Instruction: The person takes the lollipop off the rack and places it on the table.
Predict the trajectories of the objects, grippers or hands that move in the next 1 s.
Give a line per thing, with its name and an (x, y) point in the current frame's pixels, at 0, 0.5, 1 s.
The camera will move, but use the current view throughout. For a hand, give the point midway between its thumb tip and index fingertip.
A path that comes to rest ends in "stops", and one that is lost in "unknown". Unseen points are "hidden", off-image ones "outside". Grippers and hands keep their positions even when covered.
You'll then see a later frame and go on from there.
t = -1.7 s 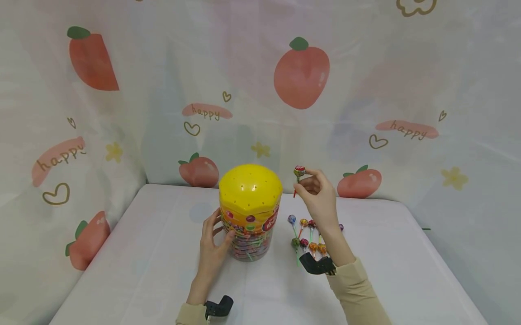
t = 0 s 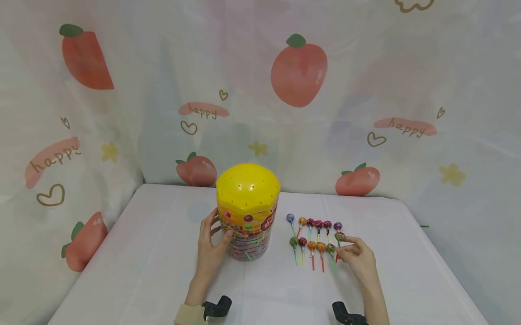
green lollipop with red stick: (339, 238) (343, 248) (340, 249)
right hand: (349, 243) (353, 253) (353, 255)

